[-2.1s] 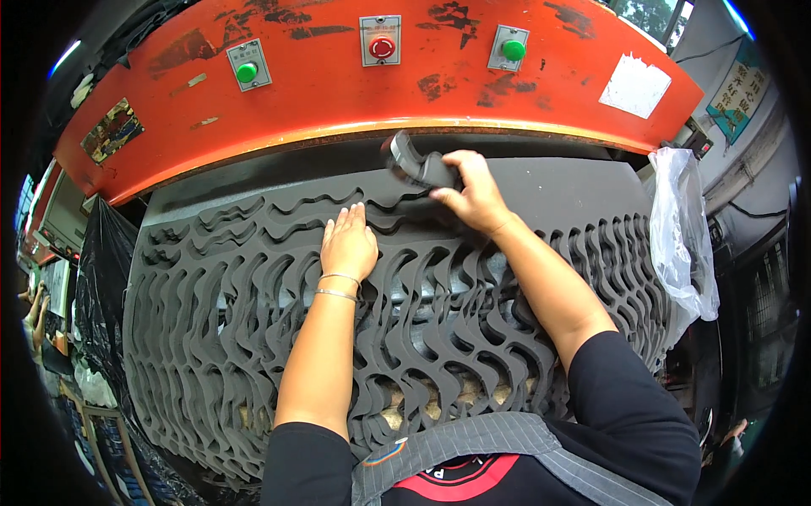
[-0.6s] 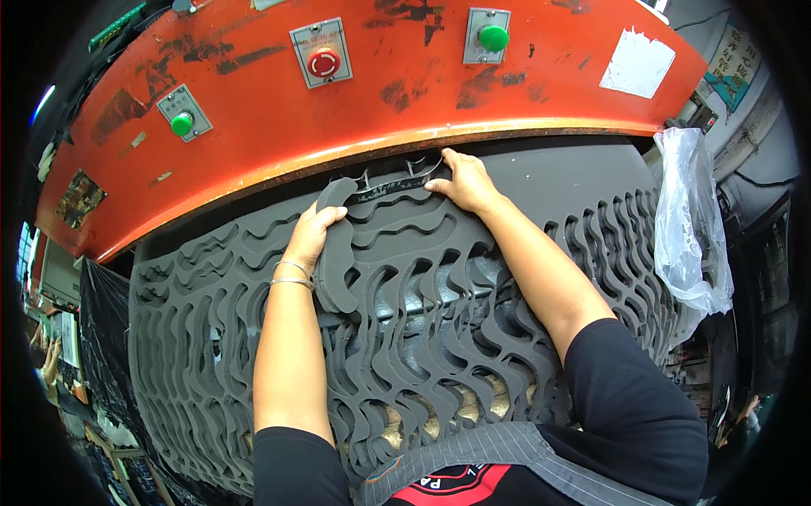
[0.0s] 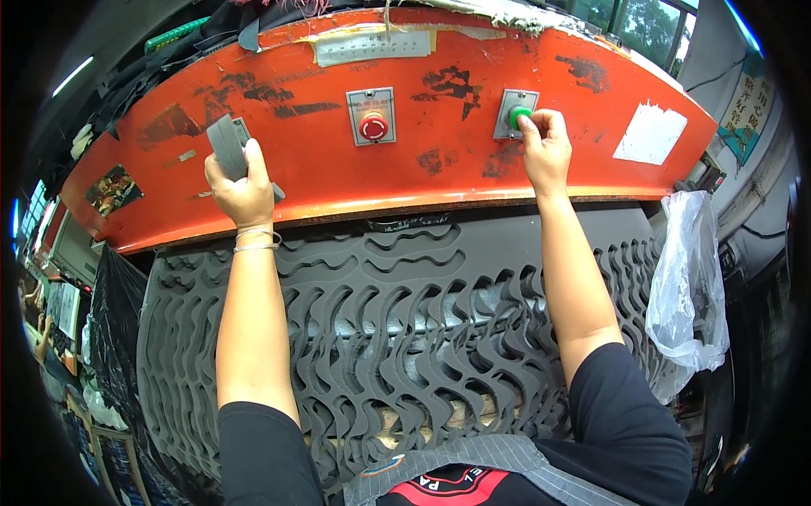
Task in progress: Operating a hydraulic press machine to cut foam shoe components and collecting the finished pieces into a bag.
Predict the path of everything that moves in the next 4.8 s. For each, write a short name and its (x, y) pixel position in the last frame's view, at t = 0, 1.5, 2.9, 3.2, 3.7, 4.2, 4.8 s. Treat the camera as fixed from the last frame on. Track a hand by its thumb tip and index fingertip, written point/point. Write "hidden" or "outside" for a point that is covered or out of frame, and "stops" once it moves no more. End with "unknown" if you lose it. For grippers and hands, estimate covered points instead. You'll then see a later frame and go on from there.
wavy steel cutting die: (408, 224) hidden (504, 104) (611, 209) (738, 291) (749, 301) (554, 204)
large perforated gray foam sheet: (399, 335) (417, 329) (485, 304) stops
left hand: (248, 140)/(235, 148) (419, 405)/(389, 400) (357, 210)/(349, 187) (542, 185)/(536, 181) (728, 256)/(702, 262) (676, 208)/(661, 202) (483, 234)/(472, 212)
right hand: (518, 116)/(528, 119) (701, 278)/(706, 275) (495, 123)/(514, 97) (604, 234)/(598, 201) (724, 312)/(725, 307) (736, 314)/(737, 308) (549, 226)/(546, 215)

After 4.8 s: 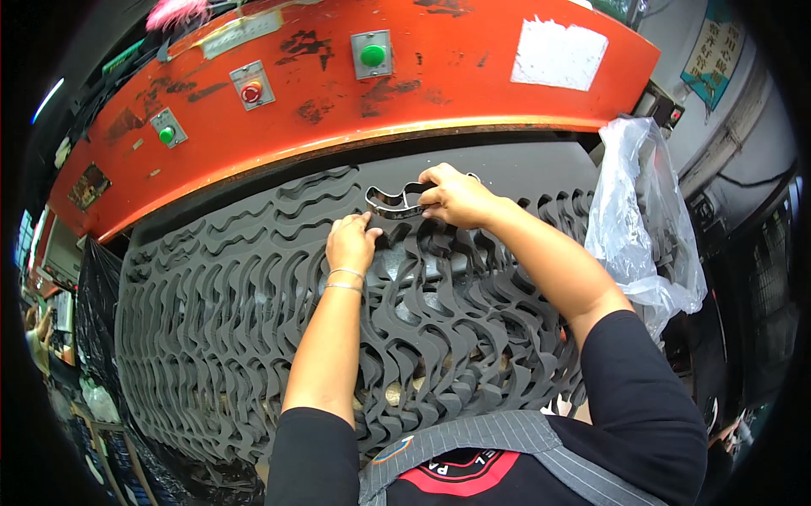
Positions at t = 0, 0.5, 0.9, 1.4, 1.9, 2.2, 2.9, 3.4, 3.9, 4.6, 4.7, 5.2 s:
wavy steel cutting die: (418, 199) (421, 198) (419, 188) (414, 178) (414, 178) (414, 178) (414, 178) (414, 178) (407, 208) (389, 219) (413, 176) (431, 176)
large perforated gray foam sheet: (374, 304) (374, 304) (374, 304) (374, 304) (374, 304) (379, 287) (407, 274) (365, 302) stops
wavy gray foam cutout: hidden hidden hidden hidden hidden hidden hidden (416, 174) (397, 207) (312, 235) (287, 256) (374, 227)
left hand: (380, 232)/(368, 214) (385, 233)/(370, 209) (381, 236)/(362, 208) (192, 184)/(163, 181) (354, 329)/(341, 316) (405, 383)/(390, 347) (393, 340)/(387, 317) (400, 385)/(384, 351) (382, 259)/(358, 228) (328, 254)/(313, 238) (300, 226)/(298, 224) (375, 202)/(376, 198)
right hand: (432, 217)/(429, 207) (456, 210)/(468, 172) (449, 205)/(462, 168) (391, 104)/(407, 95) (478, 277)/(452, 244) (481, 364)/(453, 326) (462, 319)/(453, 297) (481, 334)/(458, 289) (423, 228)/(428, 201) (445, 254)/(436, 239) (443, 210)/(440, 199) (461, 189)/(468, 159)

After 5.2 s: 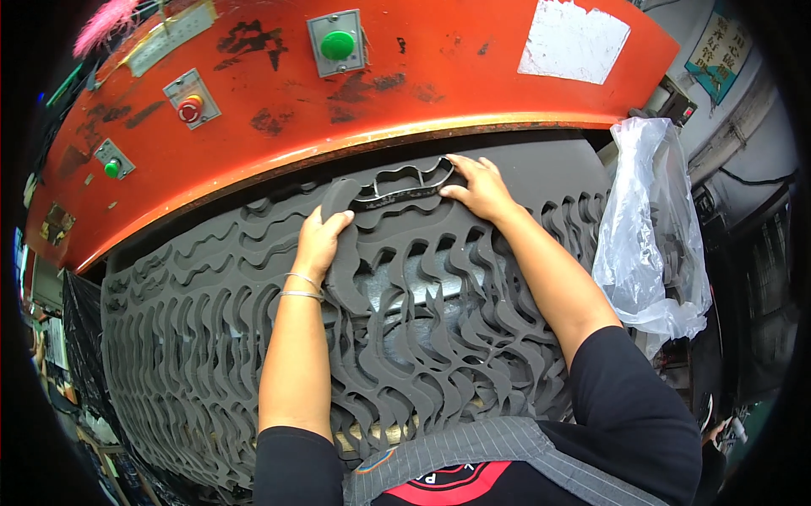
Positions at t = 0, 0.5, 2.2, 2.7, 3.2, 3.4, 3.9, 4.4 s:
wavy steel cutting die: (403, 185) (383, 135) (383, 135) (383, 135) (383, 135) (363, 164) (330, 122) (352, 133)
large perforated gray foam sheet: (367, 310) (367, 310) (399, 277) (335, 305) (337, 292) stops
wavy gray foam cutout: (342, 247) (211, 228) (725, 257) hidden hidden hidden hidden hidden
stack of wavy gray foam cutouts: hidden hidden hidden hidden (365, 134) (365, 134) (359, 138) (326, 259)
left hand: (342, 216)/(344, 208) (192, 198)/(189, 193) (339, 379)/(319, 373) (361, 357)/(336, 357) (348, 394)/(326, 390) (333, 226)/(327, 207) (349, 197)/(329, 170) (333, 239)/(328, 241)
right hand: (438, 191)/(445, 156) (421, 136)/(431, 109) (708, 239)/(709, 245) (540, 172)/(528, 149) (433, 169)/(428, 142) (391, 196)/(385, 161) (388, 204)/(392, 159) (407, 170)/(402, 160)

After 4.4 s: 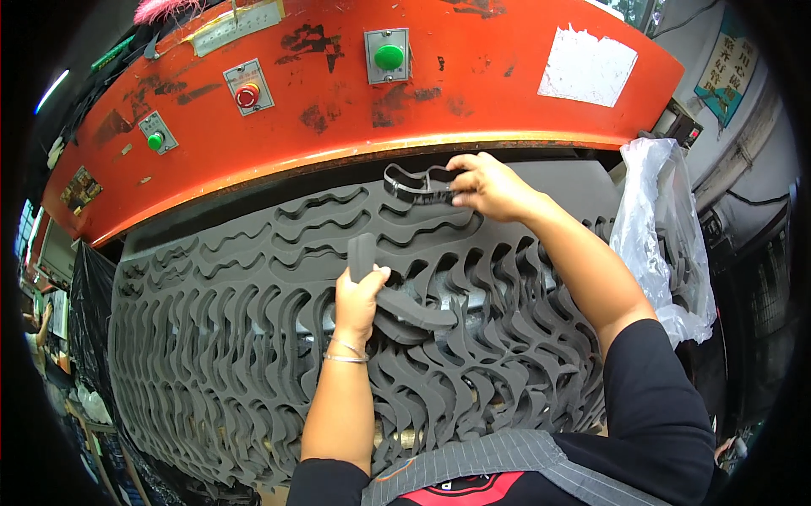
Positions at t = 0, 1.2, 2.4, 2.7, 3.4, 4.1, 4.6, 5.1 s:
wavy steel cutting die: (428, 185) (436, 175) (500, 288) (501, 285) (485, 283) (472, 313) (493, 318) (434, 182)
large perforated gray foam sheet: (380, 316) (380, 316) (393, 295) stops
stack of wavy gray foam cutouts: (390, 297) (385, 232) (432, 247) (403, 227) (404, 198) (410, 189) (409, 199) (367, 252)
left hand: (387, 272)/(381, 272) (391, 200)/(392, 189) (417, 252)/(424, 241) (406, 223)/(400, 196) (405, 202)/(402, 182) (413, 199)/(399, 171) (422, 197)/(406, 172) (383, 222)/(384, 200)
right hand: (457, 207)/(452, 196) (456, 184)/(474, 157) (523, 316)/(524, 288) (523, 315)/(524, 289) (498, 306)/(499, 263) (484, 336)/(474, 301) (522, 325)/(514, 286) (452, 194)/(443, 157)

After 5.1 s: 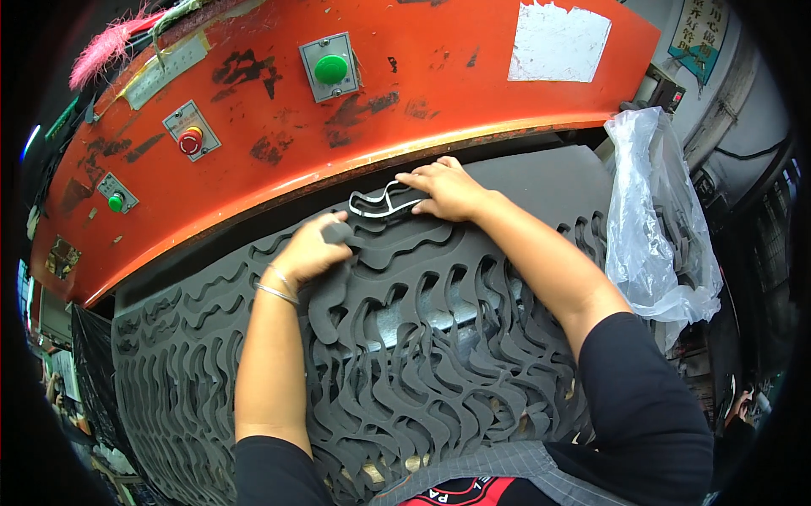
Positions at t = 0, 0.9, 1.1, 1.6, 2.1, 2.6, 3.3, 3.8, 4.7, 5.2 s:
wavy steel cutting die: (392, 202) (401, 187) (391, 186) (394, 185) (394, 186) (398, 184) hidden hidden hidden (384, 205)
large perforated gray foam sheet: (367, 323) (367, 323) (367, 323) (367, 323) (367, 323) (367, 323) (367, 323) (367, 323) (353, 328) (348, 351)
stack of wavy gray foam cutouts: (329, 281) (351, 223) (346, 219) (347, 216) (341, 216) (259, 249) (156, 260) (405, 440) (409, 445) (329, 303)
left hand: (346, 251)/(347, 229) (357, 220)/(339, 206) (357, 217)/(335, 198) (363, 207)/(340, 202) (360, 208)/(337, 203) (230, 187)/(227, 196) (125, 222)/(109, 209) (415, 455)/(415, 437) (420, 415)/(405, 399) (329, 258)/(325, 240)
right hand: (416, 211)/(401, 176) (433, 198)/(450, 160) (429, 191)/(450, 165) (427, 190)/(448, 165) (425, 190)/(449, 167) (449, 175)/(461, 152) (323, 80)/(342, 56) (480, 389)/(451, 350) (465, 424)/(464, 383) (392, 223)/(393, 195)

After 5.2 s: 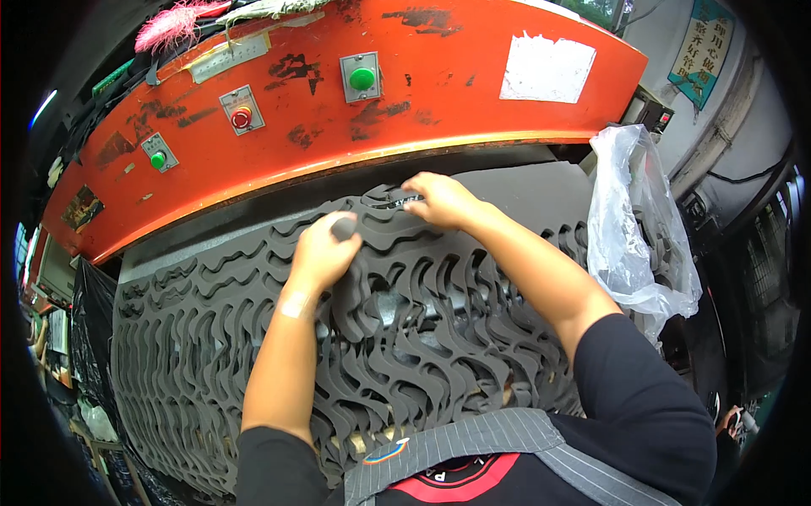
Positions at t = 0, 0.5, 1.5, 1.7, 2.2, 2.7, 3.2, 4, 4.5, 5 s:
wavy steel cutting die: (398, 200) (395, 173) (494, 294) (535, 287) (491, 343) stops
stack of wavy gray foam cutouts: (350, 278) (355, 277) (459, 327) (398, 359) (323, 443) (335, 431) (346, 420) (354, 416) (359, 315) (334, 287)
bunch of wavy gray foam cutouts: hidden hidden hidden hidden (382, 197) (380, 198) (399, 187) (394, 245) (388, 246) (631, 159)
left hand: (353, 239)/(349, 225) (360, 234)/(342, 216) (496, 325)/(485, 292) (378, 345)/(381, 321) (287, 437)/(292, 418) (297, 421)/(306, 404) (309, 408)/(325, 392) (316, 402)/(333, 385) (325, 290)/(334, 280) (314, 234)/(319, 239)
right hand: (405, 214)/(407, 192) (408, 188)/(418, 158) (499, 340)/(493, 326) (527, 322)/(519, 317) (399, 201)/(399, 199) (403, 203)/(404, 199) (405, 195)/(404, 180) (411, 256)/(400, 241) (410, 259)/(406, 247) (615, 168)/(615, 146)

